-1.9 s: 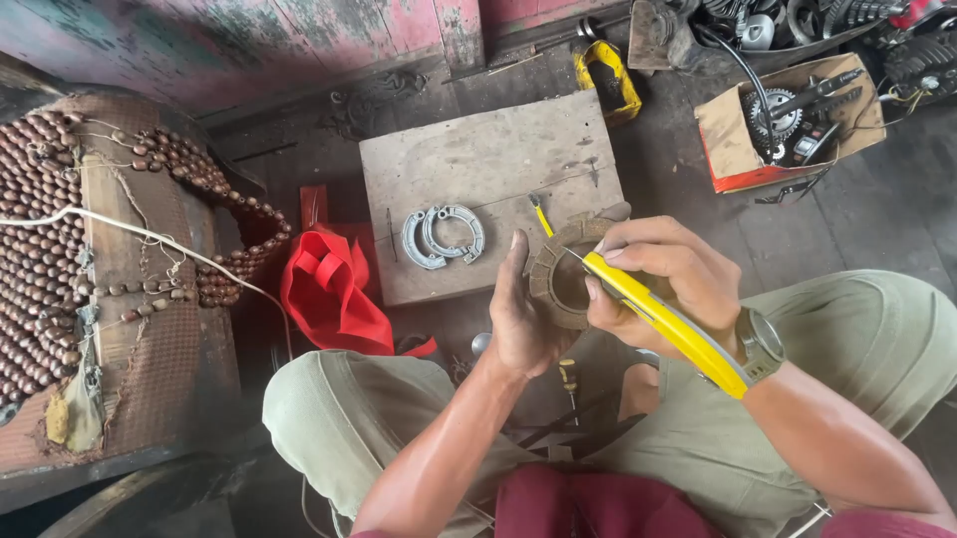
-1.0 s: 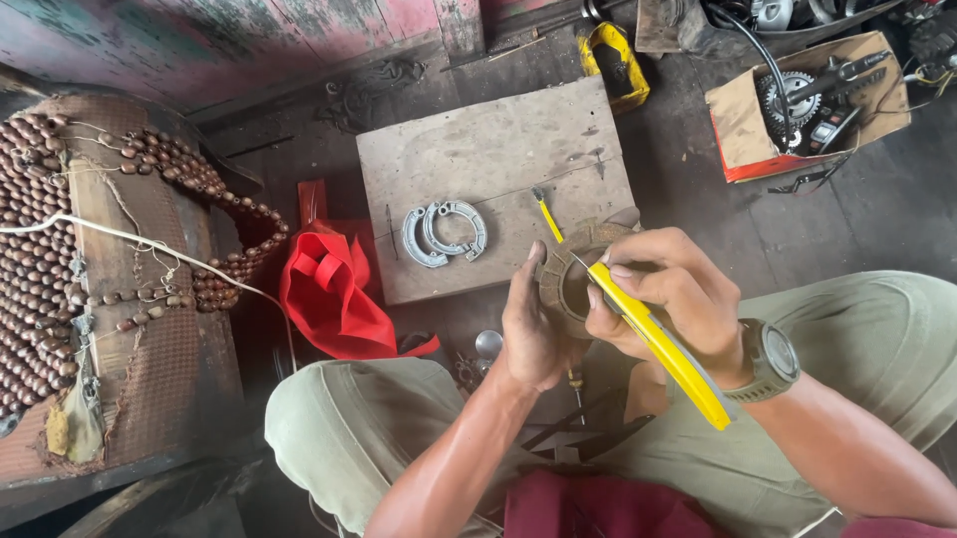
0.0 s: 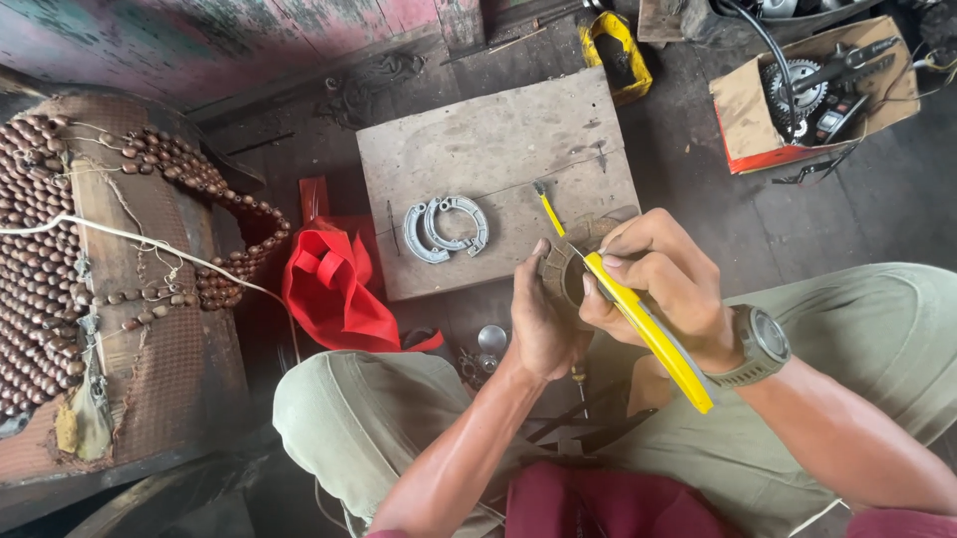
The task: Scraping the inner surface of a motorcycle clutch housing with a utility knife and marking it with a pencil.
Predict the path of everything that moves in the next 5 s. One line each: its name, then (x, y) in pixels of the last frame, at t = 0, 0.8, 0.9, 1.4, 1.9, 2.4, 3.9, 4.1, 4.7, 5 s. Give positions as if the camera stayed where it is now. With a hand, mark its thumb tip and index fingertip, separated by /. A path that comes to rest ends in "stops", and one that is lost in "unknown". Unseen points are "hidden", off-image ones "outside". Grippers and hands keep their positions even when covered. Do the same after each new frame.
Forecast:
large yellow utility knife: (650, 329) (655, 331) (660, 331) (665, 325) (669, 320) (664, 322) (655, 335) (656, 335) stops
left hand: (530, 224)/(584, 230) (536, 243)/(597, 235) (540, 246)/(598, 242) (536, 234)/(601, 225) (540, 238)/(603, 235) (540, 240)/(605, 240) (534, 248)/(598, 250) (535, 244)/(603, 249) (537, 235)/(604, 242) (533, 223)/(609, 229)

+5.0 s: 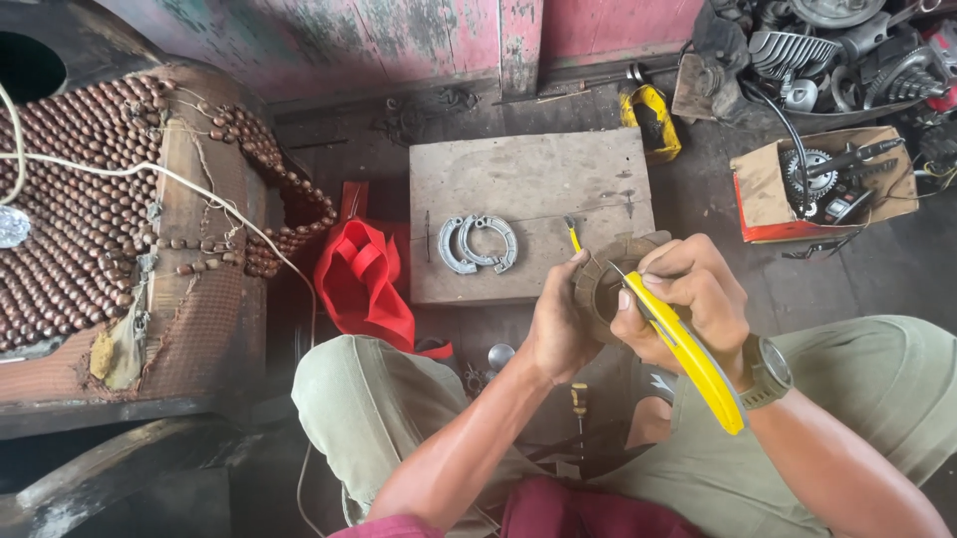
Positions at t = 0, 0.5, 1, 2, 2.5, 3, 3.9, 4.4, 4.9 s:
left hand: (575, 239)/(641, 256) (596, 233)/(665, 253) (596, 242)/(653, 264) (595, 244)/(660, 259) (594, 250)/(651, 266) (591, 256)/(654, 265) (571, 253)/(637, 262) (573, 260)/(633, 268) (564, 253)/(629, 250)

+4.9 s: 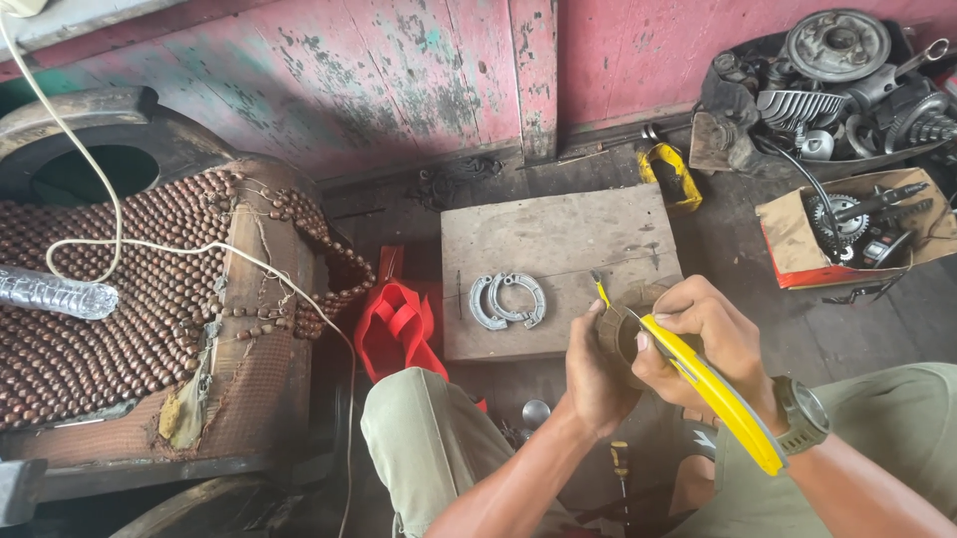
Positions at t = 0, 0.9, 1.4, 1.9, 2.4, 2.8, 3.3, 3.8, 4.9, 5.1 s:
left hand: (588, 299)/(652, 295) (594, 299)/(655, 309) (590, 299)/(645, 307) (593, 300)/(642, 307) (588, 289)/(634, 300) (584, 290)/(635, 303) (585, 286)/(623, 303) (591, 274)/(620, 290) (584, 293)/(629, 305) (582, 293)/(628, 305)

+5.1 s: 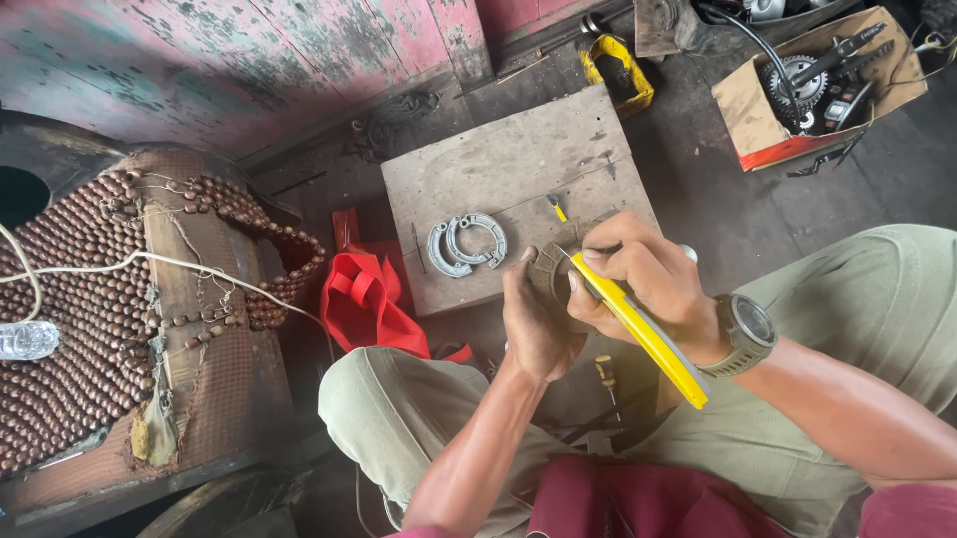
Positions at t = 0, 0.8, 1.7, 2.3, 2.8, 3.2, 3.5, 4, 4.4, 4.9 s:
left hand: (519, 240)/(576, 239) (514, 240)/(578, 238) (519, 239)/(581, 244) (519, 227)/(575, 241) (522, 231)/(577, 242) (522, 234)/(583, 246) (516, 233)/(574, 235) (523, 241)/(584, 245) (509, 229)/(565, 237) (517, 218)/(557, 232)

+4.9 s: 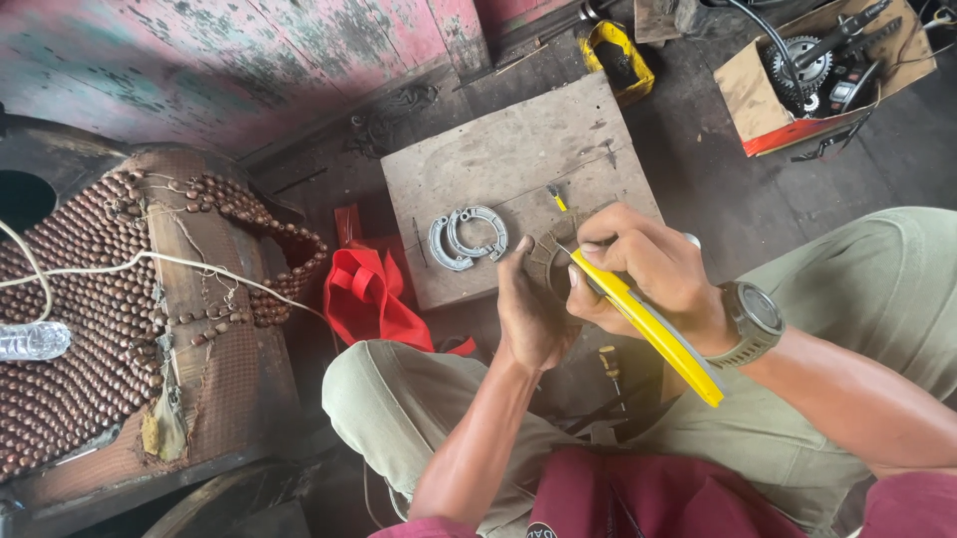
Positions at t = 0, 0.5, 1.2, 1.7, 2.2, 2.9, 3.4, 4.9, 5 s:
left hand: (510, 212)/(553, 226) (509, 236)/(564, 235) (505, 233)/(567, 241) (509, 226)/(567, 231) (514, 226)/(574, 236) (506, 217)/(562, 228) (524, 249)/(562, 229) (509, 230)/(576, 243) (502, 221)/(575, 241)

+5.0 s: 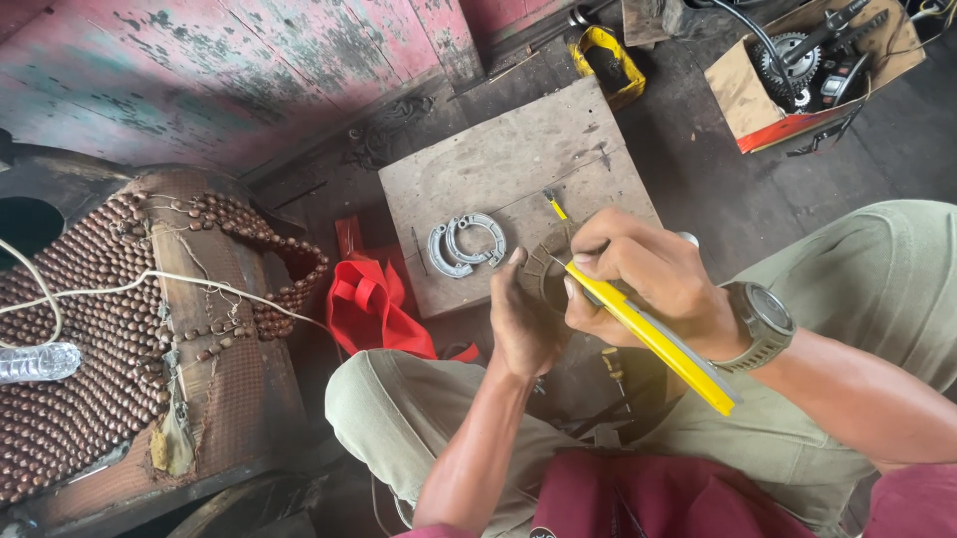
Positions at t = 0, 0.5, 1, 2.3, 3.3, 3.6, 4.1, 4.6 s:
large yellow utility knife: (650, 333) (652, 333) (665, 305) (657, 315) (649, 313) (635, 320) (627, 321) (625, 325)
left hand: (493, 227)/(567, 244) (516, 259)/(559, 240) (501, 240)/(571, 251) (480, 243)/(559, 221) (500, 242)/(568, 233) (505, 241)/(569, 230) (495, 241)/(559, 234) (498, 241)/(554, 229)
right hand: (561, 278)/(586, 285) (561, 274)/(586, 281) (574, 267)/(602, 244) (556, 275)/(567, 251) (551, 263)/(561, 247) (552, 264)/(568, 257) (553, 262)/(568, 265) (549, 270)/(560, 269)

